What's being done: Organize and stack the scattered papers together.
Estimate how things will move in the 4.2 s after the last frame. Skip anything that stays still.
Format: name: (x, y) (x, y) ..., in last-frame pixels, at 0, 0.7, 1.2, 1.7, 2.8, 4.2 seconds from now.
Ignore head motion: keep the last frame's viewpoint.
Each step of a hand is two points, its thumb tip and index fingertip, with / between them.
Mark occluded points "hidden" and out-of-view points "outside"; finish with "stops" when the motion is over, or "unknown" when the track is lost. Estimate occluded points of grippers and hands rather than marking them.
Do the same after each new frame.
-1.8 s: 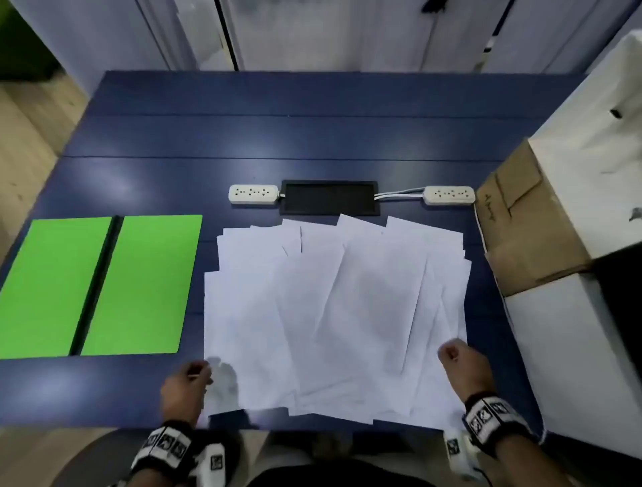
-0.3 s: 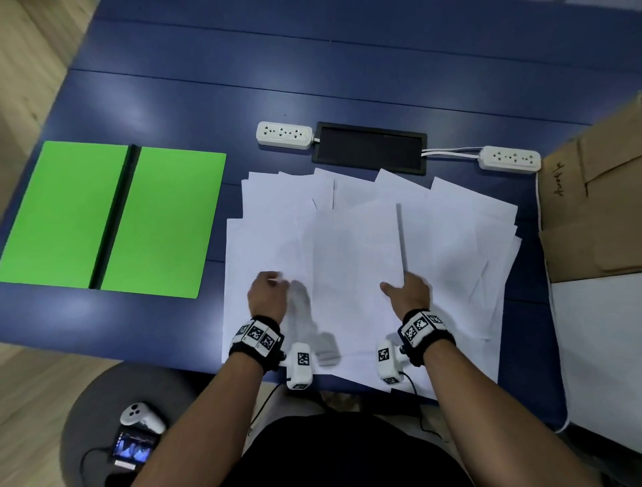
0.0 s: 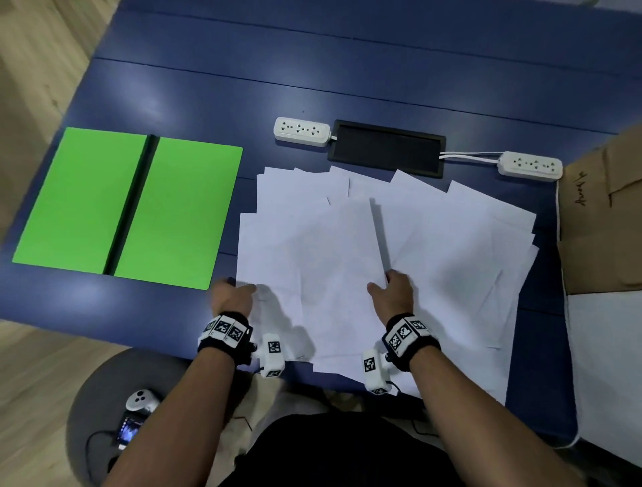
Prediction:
left hand: (253, 286)/(235, 284) (258, 266)/(247, 266) (245, 265)/(249, 276) (267, 266)/(258, 274) (267, 276)/(259, 274) (267, 275)/(260, 274)
right hand: (370, 284)/(377, 283) (374, 285)/(379, 279) (366, 293)/(363, 263) (335, 284)/(352, 262) (469, 296)/(481, 291) (433, 270)/(442, 259)

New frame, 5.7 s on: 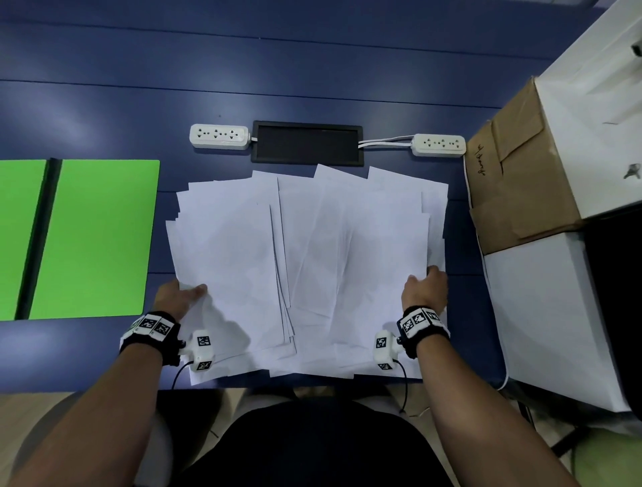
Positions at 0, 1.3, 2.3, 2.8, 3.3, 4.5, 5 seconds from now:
white paper sheets: (309, 273) (326, 255) (304, 275) (303, 276) (306, 276) stops
left hand: (204, 287)/(198, 289) (203, 276)/(199, 288) (187, 285)/(195, 289) (203, 288)/(203, 283) (206, 295)/(202, 288) stops
right hand: (414, 279)/(421, 275) (408, 243)/(416, 238) (289, 283)/(293, 249) (286, 292)/(291, 269) (280, 287)/(287, 253) (262, 282)/(272, 251) (311, 267)/(315, 267)

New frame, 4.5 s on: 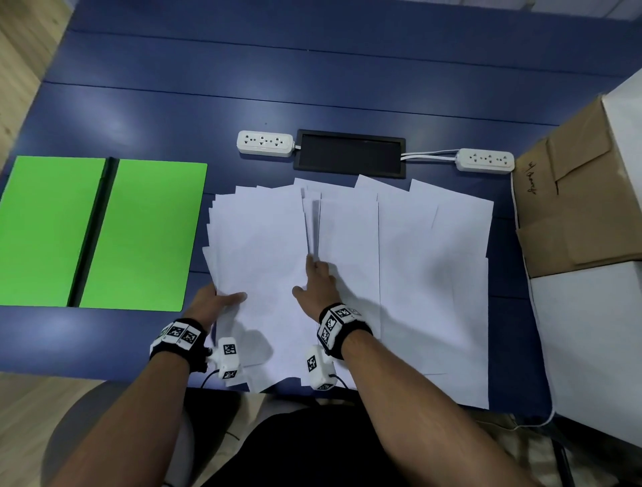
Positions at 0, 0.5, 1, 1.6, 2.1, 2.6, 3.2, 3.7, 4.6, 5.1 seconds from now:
right hand: (300, 289)/(311, 259) (348, 277)/(351, 278) (441, 301)/(451, 296) (392, 305)/(396, 290) (450, 315)/(462, 313) (495, 321)/(506, 310) (437, 295)/(444, 286) (386, 309)/(394, 307) (463, 288)/(474, 285) (478, 290)/(492, 279)

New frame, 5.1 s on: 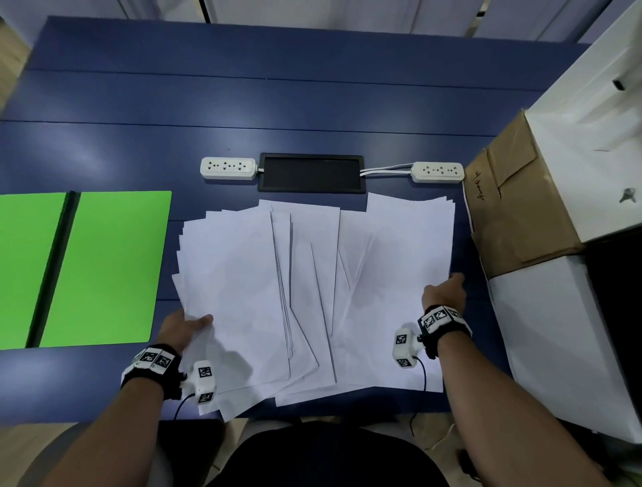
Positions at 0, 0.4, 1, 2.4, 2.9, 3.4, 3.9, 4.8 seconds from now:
white paper sheets: (311, 301) (323, 292) (298, 300) (301, 306) (305, 306) (302, 305) (297, 300) (271, 307)
left hand: (209, 320)/(205, 316) (209, 321)/(203, 316) (182, 292)/(189, 309) (208, 318)/(203, 312) (207, 318)/(202, 314) (208, 317)/(202, 313) (208, 318)/(203, 314) (202, 294)/(200, 308)
right hand: (438, 294)/(450, 282) (458, 258)/(468, 260) (298, 299)/(300, 279) (375, 291)/(391, 298) (427, 328)/(443, 319) (424, 293)/(445, 295) (466, 260)/(479, 257) (282, 302)/(284, 282)

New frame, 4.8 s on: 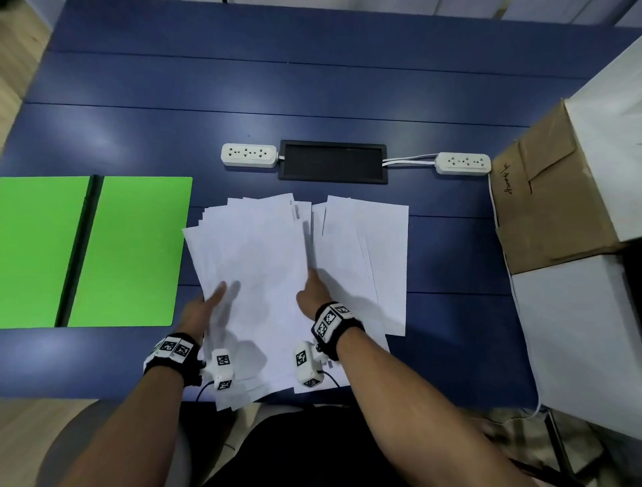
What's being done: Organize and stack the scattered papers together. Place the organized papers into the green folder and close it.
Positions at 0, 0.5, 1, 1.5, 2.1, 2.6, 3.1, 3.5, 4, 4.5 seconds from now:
white paper sheets: (291, 296) (294, 298) (296, 292) (289, 293) (302, 283) (288, 271) (288, 283) (274, 295) (276, 303) (325, 189)
left hand: (224, 281)/(220, 294) (232, 308)/(227, 301) (232, 309)/(226, 300) (234, 309)/(226, 301) (234, 305)/(230, 297) (245, 308)/(239, 297) (244, 304)/(241, 299) (247, 294)/(241, 292) (250, 293)/(249, 292) (280, 238)/(284, 234)
right hand: (303, 292)/(304, 272) (349, 298)/(362, 293) (386, 283)/(403, 278) (368, 286)/(376, 279) (428, 263)/(439, 249) (332, 274)/(335, 255) (324, 286)/(326, 269) (319, 294)/(324, 288) (304, 291)/(311, 291) (350, 242)/(353, 232)

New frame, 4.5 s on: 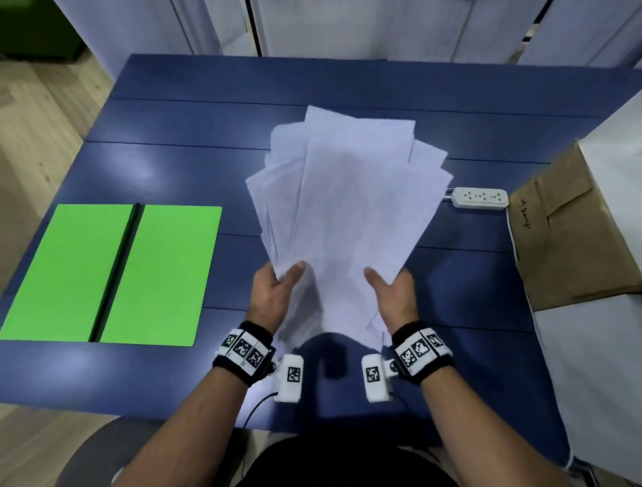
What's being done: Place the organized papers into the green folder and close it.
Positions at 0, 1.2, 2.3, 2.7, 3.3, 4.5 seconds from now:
white paper sheets: (343, 221) (365, 247) (368, 251) (372, 251) (371, 257) (369, 263)
left hand: (300, 265)/(303, 262) (329, 279)/(322, 253) (332, 280)/(326, 252) (337, 285)/(337, 258) (337, 285)/(332, 259) (331, 272)/(330, 259)
right hand: (366, 271)/(369, 262) (395, 270)/(401, 250) (419, 234)/(426, 219) (441, 216)/(439, 213) (459, 199)/(444, 211) (394, 273)/(439, 219)

